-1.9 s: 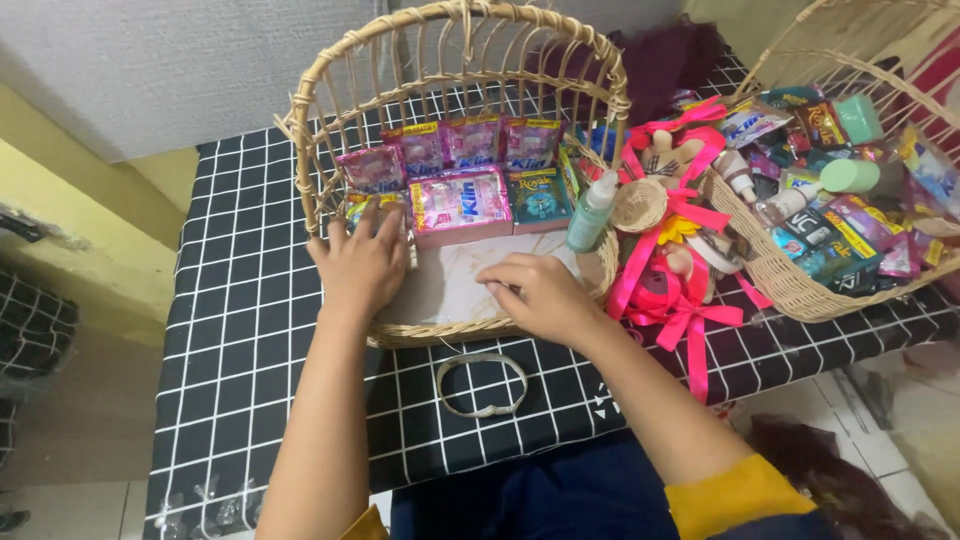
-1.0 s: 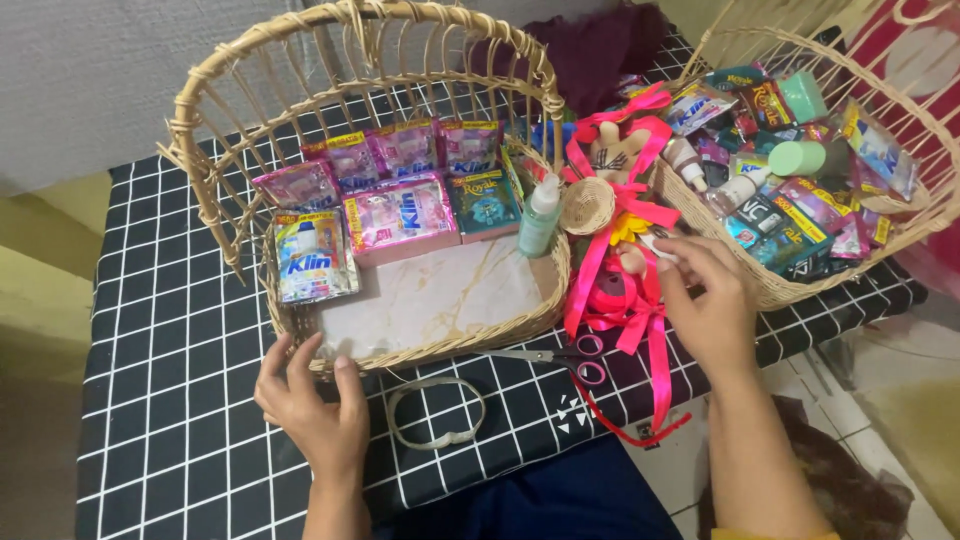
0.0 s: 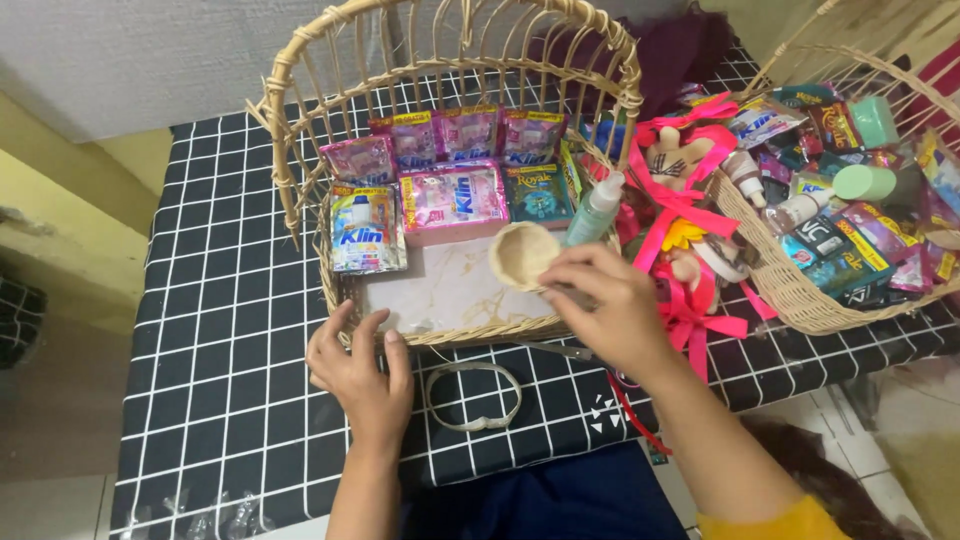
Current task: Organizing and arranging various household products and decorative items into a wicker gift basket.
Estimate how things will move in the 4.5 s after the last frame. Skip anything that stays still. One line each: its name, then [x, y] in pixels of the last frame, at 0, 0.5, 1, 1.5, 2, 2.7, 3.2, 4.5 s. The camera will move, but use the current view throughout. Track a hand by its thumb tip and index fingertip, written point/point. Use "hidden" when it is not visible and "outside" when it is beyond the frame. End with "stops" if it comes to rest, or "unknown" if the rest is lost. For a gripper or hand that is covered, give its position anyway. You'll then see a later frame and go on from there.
small woven wicker bowl: [525, 255] [430, 256] stops
left hand: [388, 334]/[387, 316] [391, 334]/[390, 322] [391, 334]/[390, 323] [391, 333]/[390, 322] [387, 335]/[388, 322] [412, 340]/[418, 332] stops
right hand: [545, 294]/[542, 276] [453, 281]/[447, 276] [457, 280]/[448, 276] [456, 286]/[452, 271] [459, 283]/[452, 265] [690, 241]/[677, 226] [641, 207]/[625, 205] [736, 174]/[734, 161]

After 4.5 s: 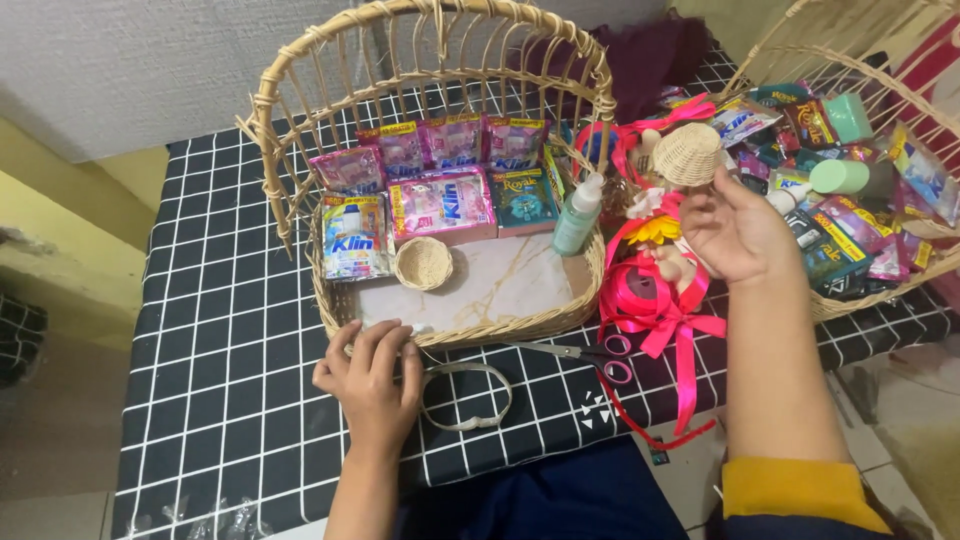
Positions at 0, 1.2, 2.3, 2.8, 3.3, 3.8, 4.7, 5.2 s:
small woven wicker bowl: [689, 154] [677, 171] [678, 231] [609, 218] [481, 252] [478, 255] [639, 224] [761, 189]
left hand: [405, 344]/[410, 335] [405, 341]/[410, 333] [405, 343]/[411, 335] [417, 336]/[415, 317] [450, 303]/[447, 276] stops
right hand: [713, 171]/[711, 159] [708, 186]/[687, 194] [709, 224]/[700, 231] [637, 239]/[630, 236] [494, 278]/[490, 272] [494, 283]/[486, 267] [670, 249]/[666, 234] [787, 205]/[790, 210]

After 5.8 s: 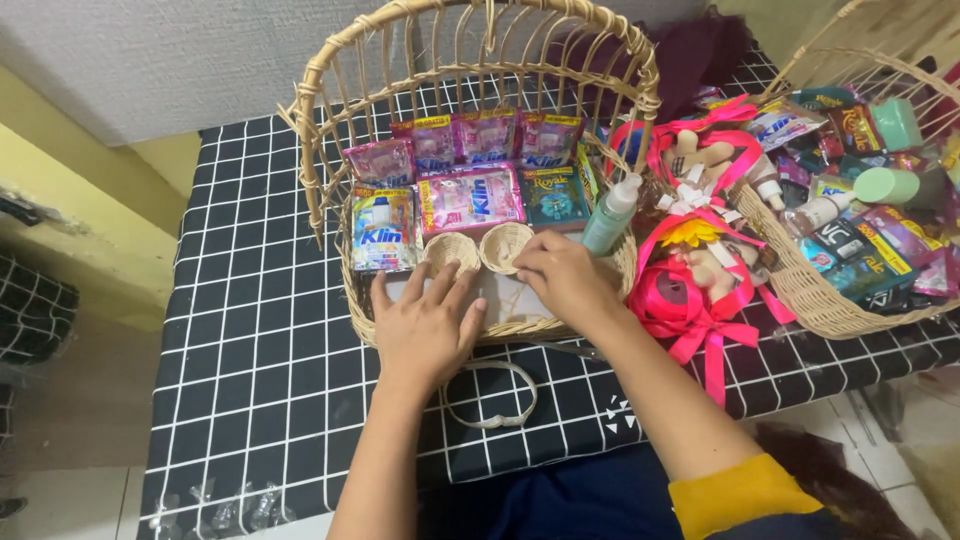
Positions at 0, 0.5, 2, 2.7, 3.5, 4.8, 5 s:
blue artificial rose: [631, 144] [631, 144] [631, 144] [631, 144] [631, 144] [633, 141] [679, 126]
dried flower sprig: hidden hidden hidden hidden [801, 165] [813, 183] [813, 183]
left hand: [481, 303]/[473, 276] [494, 303]/[487, 268] [512, 292]/[495, 242] [514, 295]/[493, 258] stops
right hand: [520, 272]/[515, 269] [534, 258]/[520, 248] [775, 169]/[786, 164] [644, 198]/[647, 181] [834, 178]/[841, 168] [644, 159]/[646, 147] [677, 150]/[672, 136]

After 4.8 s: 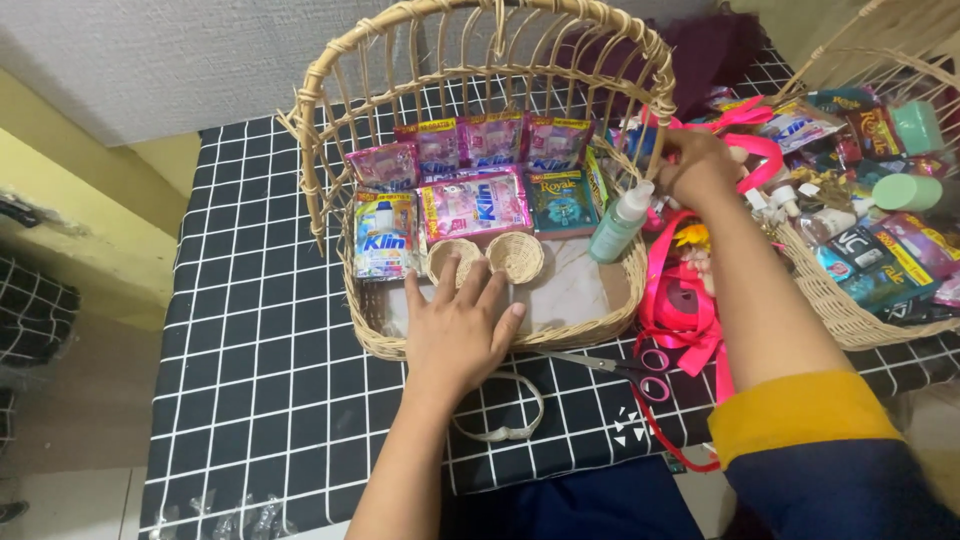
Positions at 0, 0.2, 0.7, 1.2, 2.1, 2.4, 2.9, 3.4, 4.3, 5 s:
blue artificial rose: [642, 144] [691, 130] [768, 145] [661, 346] [622, 493] [611, 534] [551, 241] [509, 248] stops
left hand: [520, 306]/[501, 276] [521, 307]/[501, 271] [519, 307]/[500, 274] [517, 306]/[498, 272] [492, 320]/[494, 291] [501, 316]/[491, 285] [508, 302]/[503, 272] [511, 305]/[500, 277] [511, 304]/[499, 261] [507, 295]/[478, 256]
right hand: [653, 161]/[654, 150] [687, 153]/[683, 138] [806, 133]/[818, 135] [705, 232]/[709, 218] [558, 534]/[571, 520] outside/[584, 523] [544, 262]/[552, 254] [526, 261]/[522, 269] [553, 258]/[513, 250] [518, 281]/[509, 252]

